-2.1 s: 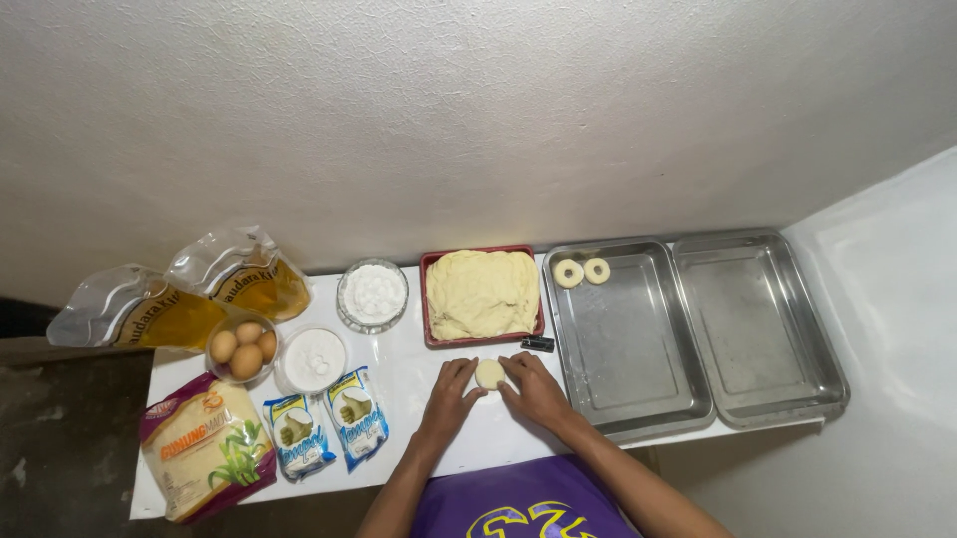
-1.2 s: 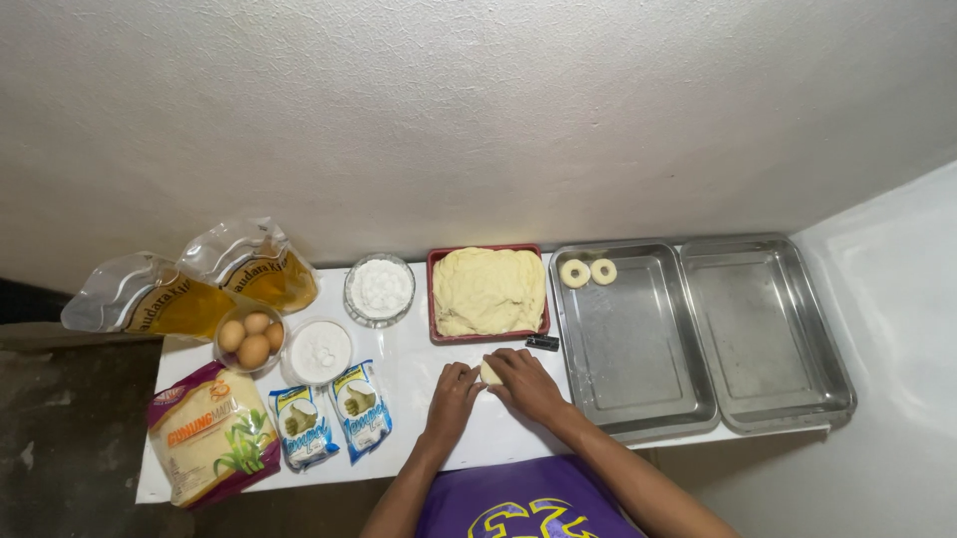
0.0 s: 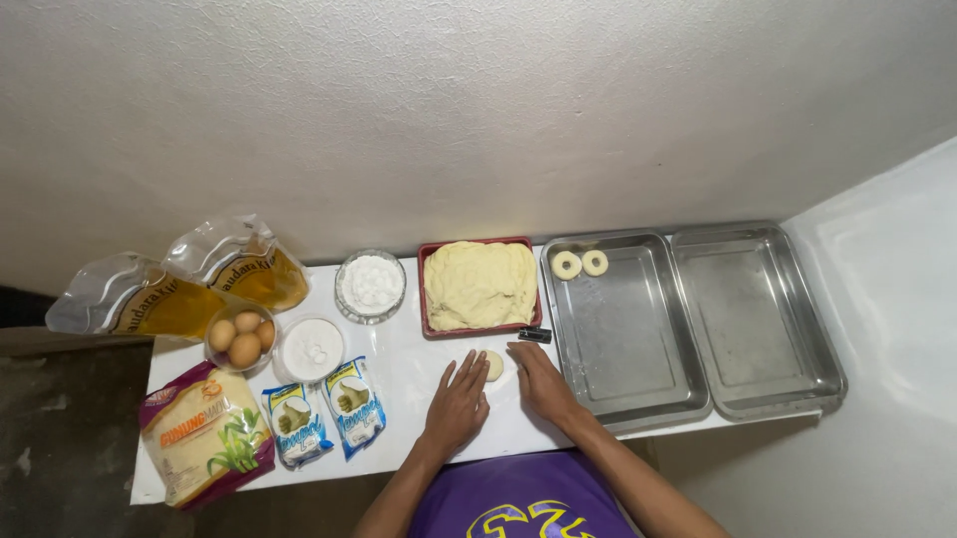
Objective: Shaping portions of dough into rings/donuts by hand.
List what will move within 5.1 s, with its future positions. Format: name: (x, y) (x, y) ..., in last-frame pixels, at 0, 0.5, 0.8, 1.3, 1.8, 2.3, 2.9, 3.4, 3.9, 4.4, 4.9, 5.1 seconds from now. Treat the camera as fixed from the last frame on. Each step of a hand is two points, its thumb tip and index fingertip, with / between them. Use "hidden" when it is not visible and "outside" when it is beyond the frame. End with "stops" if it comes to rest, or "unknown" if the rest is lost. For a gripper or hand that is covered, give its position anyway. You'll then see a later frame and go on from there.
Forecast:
left hand: (481, 397)/(486, 362) (498, 399)/(493, 360) (502, 397)/(498, 359) (506, 375)/(493, 346) (506, 383)/(481, 347) (500, 383)/(486, 348) (484, 383)/(479, 360) (486, 393)/(488, 360) (493, 399)/(494, 365) (496, 394)/(498, 357) stops
right hand: (520, 369)/(509, 345) (527, 363)/(517, 349) (527, 362)/(520, 348) (518, 369)/(513, 360) (513, 373)/(505, 357) (513, 373)/(505, 353) (495, 390)/(495, 351) (508, 375)/(506, 350) (533, 353)/(535, 331) (530, 361)/(536, 343) (535, 356)/(536, 348) (539, 358)/(542, 352)

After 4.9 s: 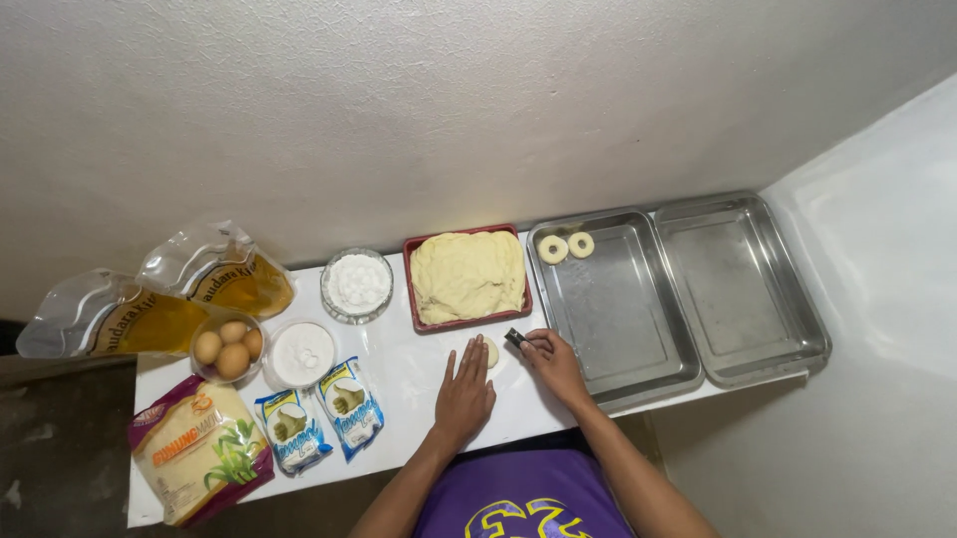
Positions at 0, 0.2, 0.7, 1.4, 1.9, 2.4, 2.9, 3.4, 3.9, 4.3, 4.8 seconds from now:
round dough piece (disc shaped into a ring): (487, 353) (488, 353) (481, 358) (477, 360) (477, 363) (485, 376) (481, 362) (482, 357) stops
small black cylindrical cutter: (517, 341) (521, 343) (512, 337) (520, 360) (525, 377) (513, 361) (502, 347) (494, 343) (490, 342) (488, 349) (484, 351)
left hand: (490, 385)/(482, 345) (488, 384)/(482, 347) (472, 384)/(460, 350) (475, 383)/(472, 343) (495, 383)/(476, 340) (518, 405)/(513, 391) (487, 376)/(471, 348) stops
right hand: (524, 346)/(524, 338) (528, 347)/(531, 340) (515, 343)/(519, 325) (496, 359)/(488, 345) (505, 329)/(501, 330) (495, 362)/(496, 361) (498, 356)/(500, 341) (497, 349)/(489, 332) (494, 349)/(486, 330) (490, 356)/(483, 338) (487, 359)/(478, 338)

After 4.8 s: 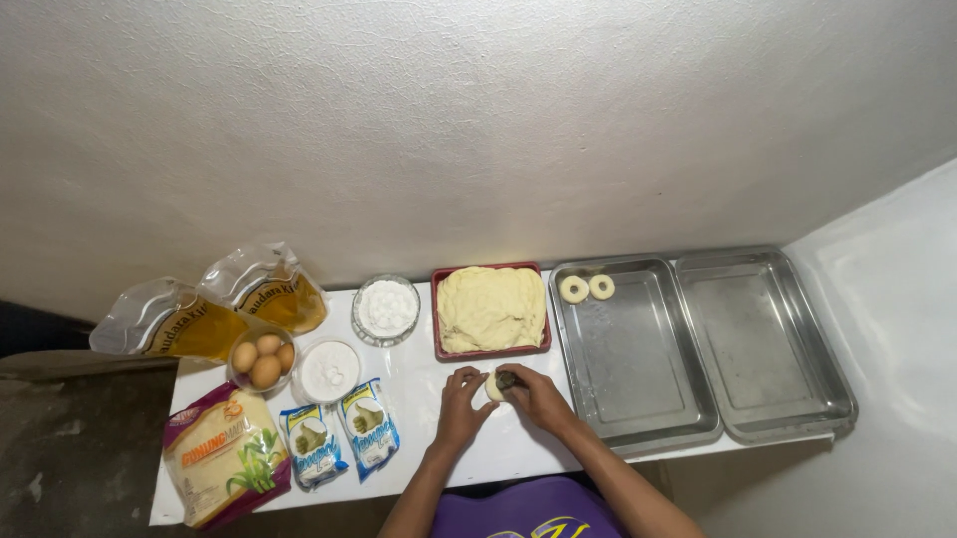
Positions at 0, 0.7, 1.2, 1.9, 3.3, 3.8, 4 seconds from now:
right hand: (508, 390)/(501, 368) (508, 386)/(504, 363) (510, 392)/(499, 367) (509, 395)/(500, 366) (513, 400)/(506, 372) (539, 383)/(534, 370) (531, 385)/(526, 375)

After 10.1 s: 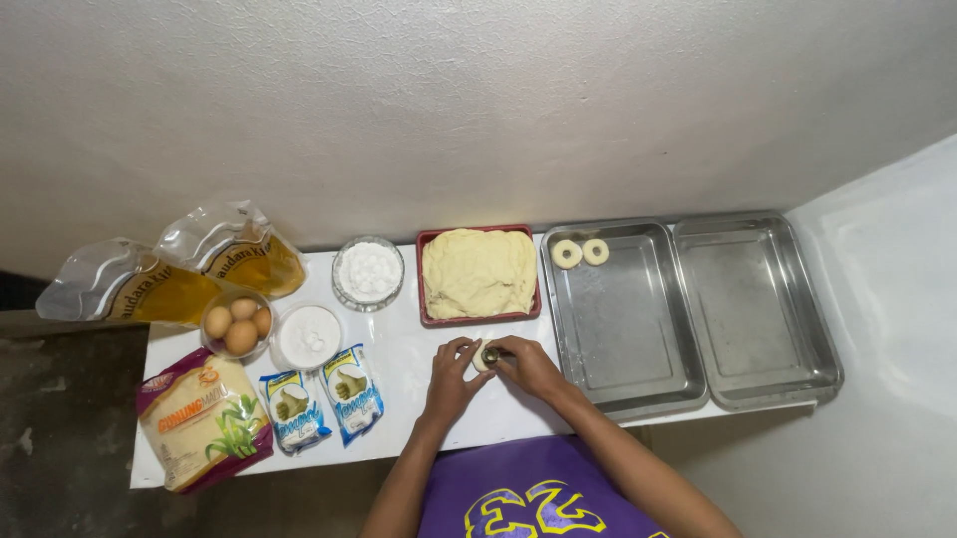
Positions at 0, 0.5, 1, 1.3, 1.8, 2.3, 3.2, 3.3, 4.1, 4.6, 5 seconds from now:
small black cylindrical cutter: (492, 354) (488, 356) (492, 351) (494, 347) (510, 331) (507, 339) (510, 338) (507, 336) (508, 338) (518, 346) (518, 348)
small dough plug (donut hole): hidden hidden hidden hidden (501, 342) (494, 347) (495, 343) (489, 338) (488, 338) (473, 337) hidden
left hand: (493, 376)/(481, 340) (487, 373)/(483, 343) (487, 367)/(482, 342) (487, 367)/(481, 343) (480, 361)/(477, 344) (489, 355)/(489, 343) (492, 350)/(487, 343) (486, 346)/(482, 341) (484, 338)/(482, 332) (466, 335)/(470, 326) (489, 364)/(493, 359)
right hand: (496, 364)/(490, 344) (492, 363)/(485, 345) (496, 358)/(490, 341) (496, 355)/(491, 337) (518, 326)/(515, 319) (514, 334)/(512, 330) (518, 332)/(518, 327) (518, 333)/(518, 326) (517, 341)/(519, 332) (518, 360)/(531, 346) (517, 360)/(528, 348)

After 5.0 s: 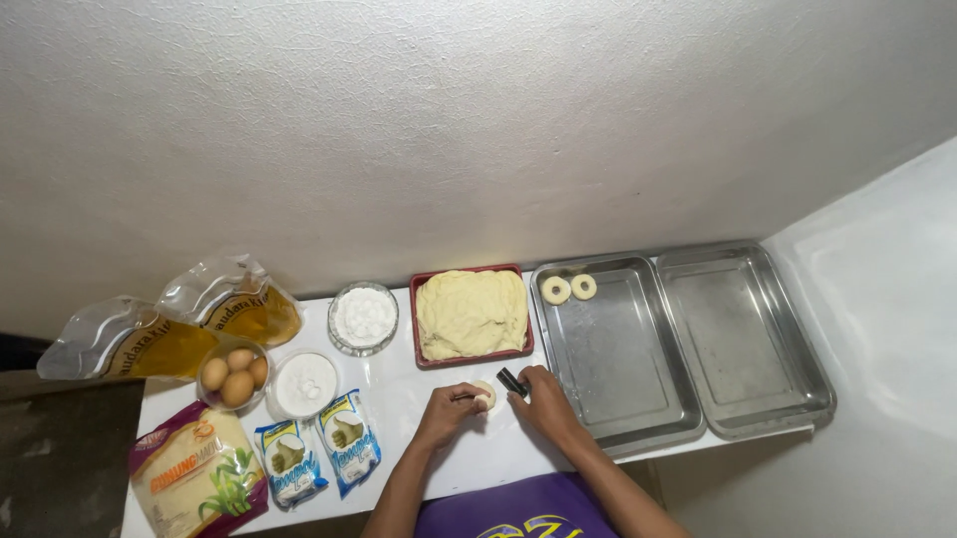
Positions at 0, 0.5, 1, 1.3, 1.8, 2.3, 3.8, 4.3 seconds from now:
left hand: (486, 400)/(489, 395) (494, 405)/(495, 411) (479, 400)/(493, 405) (459, 392)/(473, 396) (466, 410)/(466, 405) (478, 409)/(473, 396) (484, 414)/(487, 393) (485, 415)/(478, 383)
right hand: (513, 395)/(523, 381) (490, 428)/(484, 398) (519, 390)/(512, 390) (545, 365)/(537, 380) (481, 303)/(488, 285) (498, 341)/(495, 344) (482, 367)/(488, 358) (491, 405)/(492, 391)

